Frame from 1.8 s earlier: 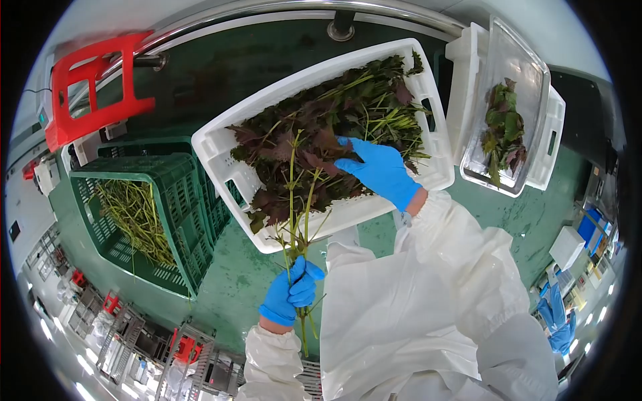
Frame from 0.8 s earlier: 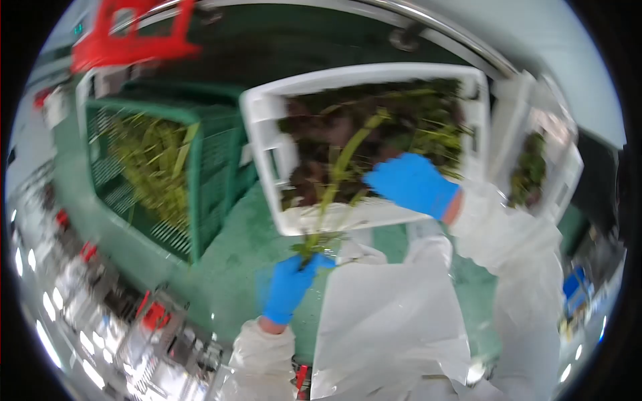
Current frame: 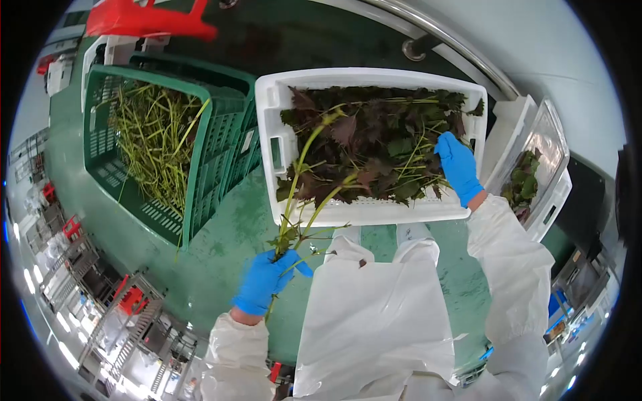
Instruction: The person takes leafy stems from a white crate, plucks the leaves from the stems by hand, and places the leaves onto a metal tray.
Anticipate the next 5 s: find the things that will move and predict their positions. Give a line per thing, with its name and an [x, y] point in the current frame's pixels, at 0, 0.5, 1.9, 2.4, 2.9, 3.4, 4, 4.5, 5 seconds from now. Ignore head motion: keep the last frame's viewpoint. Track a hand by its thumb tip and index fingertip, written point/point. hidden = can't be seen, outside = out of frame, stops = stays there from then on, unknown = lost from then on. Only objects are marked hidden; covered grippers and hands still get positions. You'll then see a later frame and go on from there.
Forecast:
bunch of stripped green stems: [287, 233] [117, 263] hidden hidden hidden hidden hidden hidden hidden
thick stem with purple leaves: hidden hidden [410, 96] [399, 145] [380, 178] [395, 163] [440, 159] [438, 166] [442, 189]
left hand: [290, 251]/[301, 267] [138, 251]/[147, 238] [405, 183]/[411, 171] [413, 181]/[416, 179] [382, 203]/[389, 197] [391, 215]/[398, 214] [401, 215]/[397, 208] [403, 224]/[403, 217] [403, 239]/[404, 236]
right hand: [439, 141]/[437, 142] [504, 192]/[498, 192] [464, 142]/[456, 126] [432, 193]/[427, 196] [443, 195]/[444, 182] [420, 209]/[412, 202] [434, 198]/[423, 180] [483, 175]/[481, 169] [467, 172]/[466, 173]

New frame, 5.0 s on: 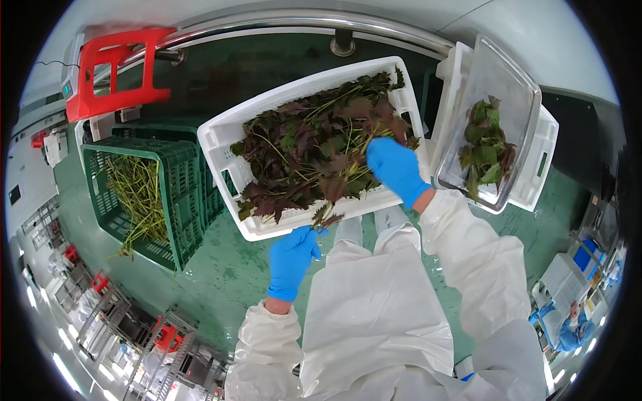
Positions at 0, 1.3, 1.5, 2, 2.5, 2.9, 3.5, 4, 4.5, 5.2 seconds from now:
thick stem with purple leaves: [344, 177] [328, 159] [319, 160] [324, 150] [340, 146] [364, 151] [317, 145] [363, 161] [306, 197] [303, 192]
handful of plucked leaves: hidden hidden hidden [373, 186] [354, 205] [340, 218] [488, 144] hidden hidden hidden
left hand: [309, 233]/[315, 230] [308, 221]/[326, 224] [307, 216]/[324, 219] [303, 212]/[305, 208] [309, 210]/[306, 204] [328, 218]/[326, 207] [296, 222]/[308, 222] [334, 233]/[343, 231] [313, 165]/[328, 170] [312, 190]/[322, 199]
right hand: [379, 151]/[378, 153] [333, 188]/[306, 185] [340, 187]/[316, 182] [356, 150]/[355, 158] [326, 200]/[314, 191] [339, 197]/[343, 195] [497, 124]/[492, 125] [373, 173]/[362, 170] [314, 226]/[312, 224] [370, 164]/[369, 161]

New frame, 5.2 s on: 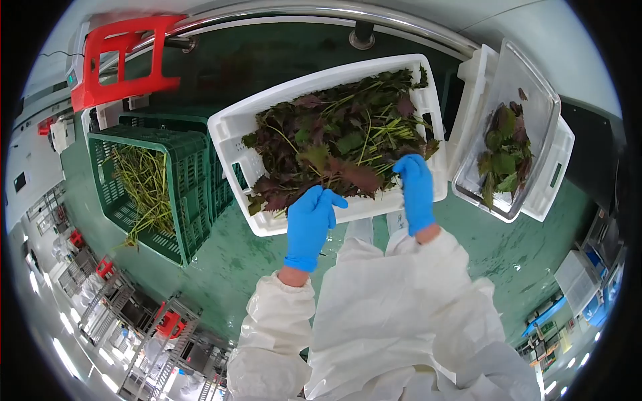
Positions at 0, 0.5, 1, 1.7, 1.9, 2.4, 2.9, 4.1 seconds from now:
thick stem with purple leaves: [321, 195] [324, 199] [275, 253] [329, 227] [376, 212] [383, 165] [373, 168] [323, 208]
handful of plucked leaves: hidden hidden hidden [383, 212] [410, 208] [481, 180] hidden hidden
thin sprig with purple leaves: hidden hidden hidden hidden hidden [402, 155] [395, 141] [356, 183]
left hand: [331, 194]/[340, 204] [334, 205]/[338, 212] [328, 218]/[333, 213] [356, 217]/[358, 224] [374, 217]/[377, 224] [390, 170]/[382, 168] [396, 177]/[392, 182] [336, 188]/[345, 195]
right hand: [392, 169]/[391, 165] [356, 184]/[364, 181] [363, 196]/[351, 191] [381, 215]/[372, 205] [410, 209]/[410, 201] [483, 162]/[480, 169] [429, 158]/[425, 145] [366, 171]/[361, 166]

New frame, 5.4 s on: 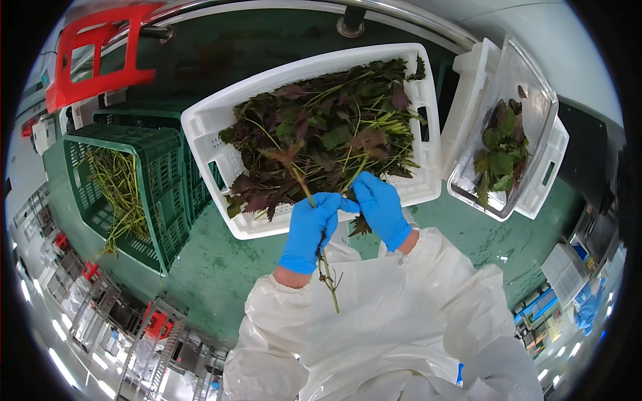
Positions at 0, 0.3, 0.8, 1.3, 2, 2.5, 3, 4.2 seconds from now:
thick stem with purple leaves: [315, 216] [288, 223] [246, 258] [92, 243] hidden hidden hidden hidden
thin sprig with purple leaves: [359, 168] [331, 180] hidden hidden hidden hidden hidden hidden
handful of plucked leaves: [361, 224] [383, 207] hidden hidden hidden [329, 151] [432, 195] [503, 159]
slender green leafy stem: [265, 132] [265, 132] [265, 132] [265, 132] [271, 157] [316, 131] [366, 167] hidden
left hand: [336, 195]/[348, 207] [308, 203]/[321, 215] [261, 247]/[272, 259] [74, 213]/[81, 209] [259, 138]/[263, 134] [310, 146]/[322, 158] [351, 187]/[358, 185] [360, 122]/[352, 125]
right hand: [357, 183]/[356, 182] [372, 177]/[372, 172] [313, 210]/[312, 206] [290, 155]/[295, 161] [292, 180]/[296, 173] [328, 147]/[323, 127] [419, 162]/[418, 166] [510, 156]/[506, 159]

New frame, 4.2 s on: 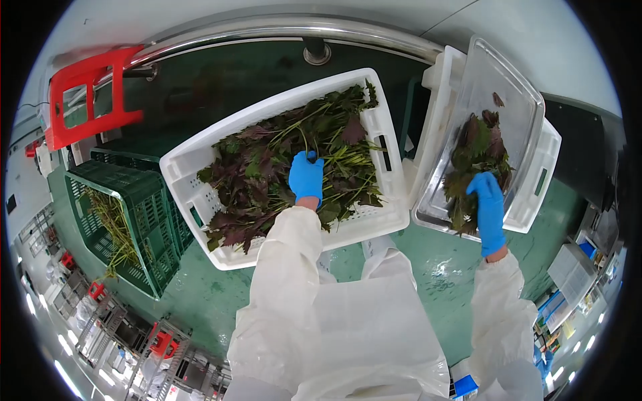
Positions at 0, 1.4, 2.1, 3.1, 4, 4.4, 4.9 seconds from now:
slender green leafy stem: hidden [245, 233] [256, 236] [323, 223] hidden hidden hidden
small sprig with green leaves: [306, 142] [275, 228] [287, 231] [340, 217] hidden hidden hidden
branching green leafy stem: hidden hidden hidden hidden hidden [292, 180] [278, 178]
left hand: [317, 158]/[311, 161] [265, 236]/[268, 243] [272, 235]/[282, 242] [329, 241]/[330, 243] [106, 246]/[105, 246] [118, 264]/[103, 255] [270, 268]/[272, 253]
right hand: [476, 181]/[471, 185] [297, 196]/[304, 192] [319, 202]/[317, 199] [339, 251]/[343, 247] [460, 169]/[464, 141] [291, 202]/[288, 199] [291, 196]/[288, 193]

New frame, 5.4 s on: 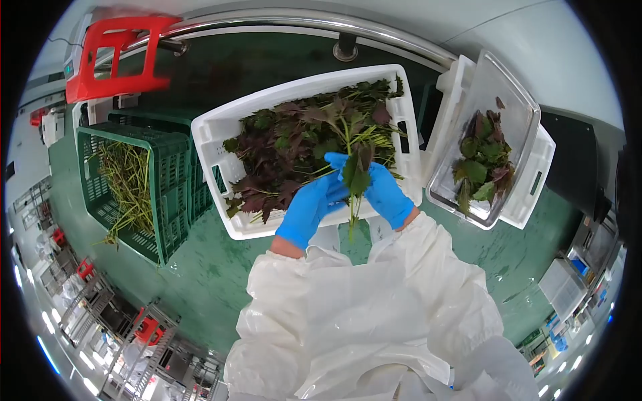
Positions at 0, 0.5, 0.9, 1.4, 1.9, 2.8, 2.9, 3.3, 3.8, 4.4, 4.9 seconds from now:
branching green leafy stem: [351, 160] [353, 169] [342, 169] [344, 174] [321, 195] [328, 204] [331, 206] [318, 207] [322, 218] [248, 227] [296, 175]
stem with large purple leaves: hidden hidden hidden hidden hidden hidden hidden hidden hidden [303, 181] [311, 152]
left hand: [328, 178]/[343, 177] [353, 192]/[366, 201] [345, 194]/[358, 205] [328, 199]/[336, 201] [319, 183]/[334, 192] [323, 209]/[322, 210] [325, 210]/[326, 211] [313, 213]/[320, 219] [312, 225]/[318, 232] [256, 219]/[269, 218] [309, 178]/[318, 176]
right hand: [354, 167]/[336, 160] [387, 178]/[378, 162] [367, 194]/[357, 187] [341, 189]/[337, 200] [344, 180]/[334, 160] [348, 193]/[343, 190] [349, 191]/[345, 189] [350, 190]/[350, 182] [357, 197]/[358, 195] [328, 178]/[329, 177] [316, 199]/[320, 192]

